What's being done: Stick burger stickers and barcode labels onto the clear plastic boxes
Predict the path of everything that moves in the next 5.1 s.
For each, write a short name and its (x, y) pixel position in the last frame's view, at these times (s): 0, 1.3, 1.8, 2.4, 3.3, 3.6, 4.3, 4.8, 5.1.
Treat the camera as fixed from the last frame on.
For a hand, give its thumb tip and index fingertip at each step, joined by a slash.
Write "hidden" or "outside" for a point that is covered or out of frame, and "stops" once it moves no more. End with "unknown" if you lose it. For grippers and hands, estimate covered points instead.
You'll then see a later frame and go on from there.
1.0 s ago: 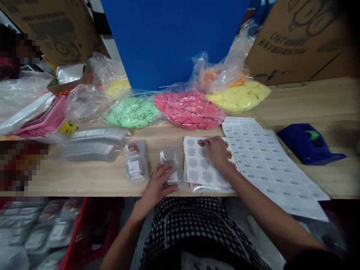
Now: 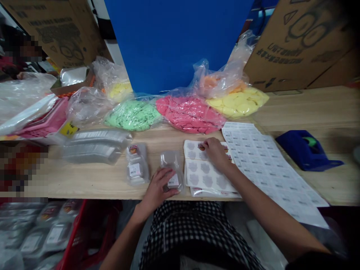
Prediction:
clear plastic box: (171, 170) (172, 172) (152, 159) (136, 160) stops
burger sticker: (202, 147) (170, 158) (148, 144) (133, 150) stops
white barcode label: (173, 180) (172, 180) (150, 172) (143, 170) (135, 168) stops
white barcode label: hidden hidden hidden hidden (332, 218) (328, 217) (352, 217) (239, 178) (182, 178)
sheet of barcode labels: (265, 172) (265, 172) (265, 172) (265, 172) (267, 160) (262, 159) (273, 164) (268, 169) (268, 169)
left hand: (178, 192)/(177, 173) (179, 194)/(177, 172) (159, 184)/(151, 161) (154, 174)/(151, 158) (325, 218)/(307, 215) (315, 215)/(301, 212) (298, 188)/(296, 190) (222, 199)/(221, 180) (178, 194)/(167, 163)
right hand: (204, 144)/(204, 148) (169, 156)/(169, 152) (205, 154)/(203, 152) unknown

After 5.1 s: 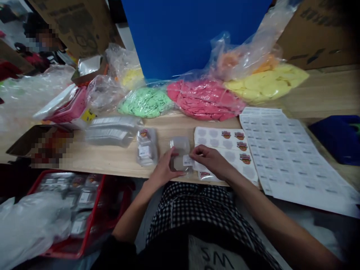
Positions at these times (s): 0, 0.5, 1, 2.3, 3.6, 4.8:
burger sticker: (226, 134) (226, 134) (226, 134) (226, 134) (219, 130) (180, 142)
white barcode label: (188, 160) (180, 162) stops
left hand: (184, 175)/(174, 146) (184, 175)/(175, 147) (184, 175)/(176, 147) (181, 170)/(186, 166) stops
right hand: (191, 155)/(193, 158) (181, 156)/(184, 160) (179, 161)/(185, 159) (229, 131)/(227, 133) (222, 126)/(226, 128) (178, 139)/(180, 135)

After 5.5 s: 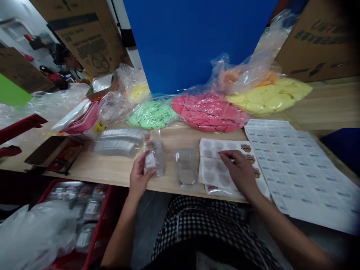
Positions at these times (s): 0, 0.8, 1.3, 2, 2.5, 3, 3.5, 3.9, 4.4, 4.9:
white barcode label: hidden hidden hidden hidden hidden hidden outside outside (273, 167) (189, 174)
sheet of barcode labels: (295, 173) (295, 173) (312, 163) (302, 159) (300, 161) (303, 160) (300, 159) (307, 161) (298, 165) (298, 165)
left hand: (156, 170)/(146, 153) (188, 182)/(194, 174) (322, 219)/(334, 212) outside (345, 178)/(338, 186) outside outside/(347, 198) (324, 173)/(319, 176) (245, 184)/(244, 164) (193, 188)/(184, 159)
right hand: (222, 155)/(220, 155) (319, 180)/(312, 182) outside outside outside outside outside outside (276, 167)/(274, 169) (189, 171)/(191, 172)

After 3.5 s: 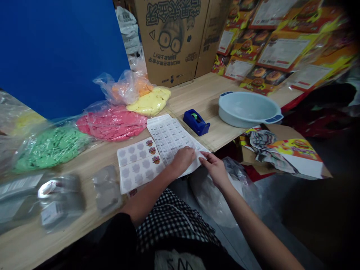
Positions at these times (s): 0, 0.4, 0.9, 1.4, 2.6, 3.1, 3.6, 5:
burger sticker: (156, 160) (156, 160) (156, 160) (156, 160) (156, 160) (158, 164) (162, 164) (96, 181)
white barcode label: (199, 155) (200, 150) (150, 161) (103, 202) (106, 203) (107, 202) (106, 206) (108, 203)
left hand: (193, 153)/(193, 156) (175, 150)/(177, 152) (136, 187)/(130, 171) (112, 213)/(94, 189) (109, 213)/(106, 196) (111, 213)/(107, 196) (110, 217)/(106, 198) (112, 213)/(107, 195)
right hand: (200, 157)/(198, 153) (200, 149)/(199, 152) (147, 163)/(153, 162) (97, 201)/(104, 200) (121, 179)/(122, 177) (155, 159)/(158, 160) (159, 159)/(162, 160) (93, 180)/(98, 178)

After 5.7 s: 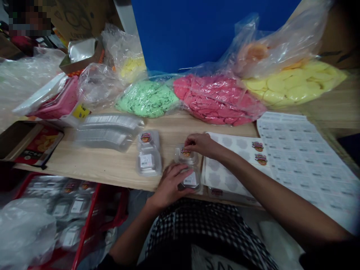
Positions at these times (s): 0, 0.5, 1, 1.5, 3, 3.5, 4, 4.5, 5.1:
clear plastic box: (188, 167) (186, 166) (147, 151) stops
burger sticker: (186, 152) (184, 149) (142, 134) (145, 139) (146, 136) stops
burger sticker: (261, 159) (261, 159) (260, 158) (259, 156) (261, 146) (189, 149) (189, 151) (189, 150) (191, 148)
white barcode label: (190, 178) (188, 178) (144, 165) (146, 161) stops
left hand: (194, 193)/(194, 171) (194, 194)/(191, 169) (153, 180)/(145, 154) (151, 172)/(148, 154) (189, 193)/(196, 184) (188, 194)/(194, 184) (188, 193)/(195, 184) (188, 191)/(195, 181) (290, 239)/(284, 238)
right hand: (184, 149)/(187, 149) (206, 138)/(205, 141) (238, 155)/(233, 156) (262, 150)/(253, 149) (268, 144)/(267, 143) (189, 146)/(190, 146) (189, 148)/(190, 147) (232, 143)/(226, 141) (332, 233)/(311, 215)

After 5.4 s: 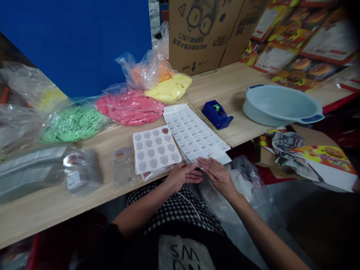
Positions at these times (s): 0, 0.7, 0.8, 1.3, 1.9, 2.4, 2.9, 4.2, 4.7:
clear plastic box: (124, 166) (124, 166) (124, 166) (124, 166) (124, 166) (122, 171) (123, 171) (70, 177) (77, 174)
burger sticker: (119, 154) (119, 154) (119, 154) (119, 154) (119, 154) (118, 159) (118, 159) (66, 166) (70, 160)
white barcode label: hidden (193, 164) (194, 164) (189, 162) (141, 169) (119, 178) (121, 178) (68, 186) (72, 183)
left hand: (197, 165)/(199, 169) (198, 168)/(196, 169) (198, 169)/(196, 169) (194, 171)/(195, 173) (149, 180)/(151, 175) (128, 188)/(113, 165) (128, 188)/(113, 165) (83, 187)/(60, 172) (199, 172)/(199, 175)
right hand: (203, 171)/(196, 166) (196, 164)/(192, 166) (196, 164)/(192, 166) (194, 162)/(190, 160) (144, 168)/(147, 168) (121, 175)/(125, 176) (124, 178)/(126, 176) (190, 156)/(191, 155) (209, 170)/(206, 159)

